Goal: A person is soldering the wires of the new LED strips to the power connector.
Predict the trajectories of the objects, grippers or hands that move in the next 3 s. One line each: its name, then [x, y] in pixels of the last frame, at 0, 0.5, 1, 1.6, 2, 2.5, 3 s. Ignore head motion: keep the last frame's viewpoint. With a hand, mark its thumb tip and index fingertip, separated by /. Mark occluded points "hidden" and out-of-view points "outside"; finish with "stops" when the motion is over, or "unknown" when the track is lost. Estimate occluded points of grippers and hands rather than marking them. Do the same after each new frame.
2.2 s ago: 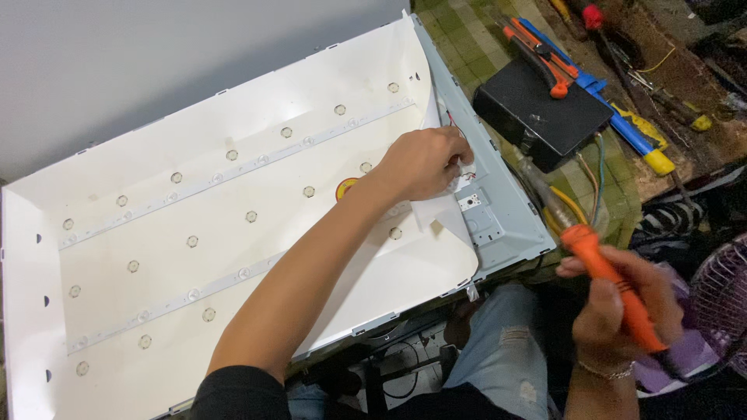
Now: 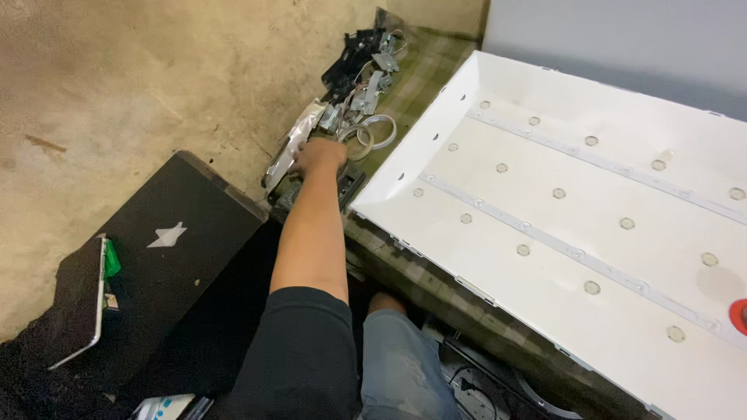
grey analog multimeter: [333, 184] [331, 196] [317, 168] [590, 238] [726, 251] outside outside
red test probe with lead: hidden hidden hidden [490, 365] outside outside [475, 366]
left hand: [346, 150]/[324, 150] [326, 210]/[315, 203] [332, 175]/[284, 141] [622, 260]/[554, 193] outside/[681, 176] outside [490, 363]/[502, 311]

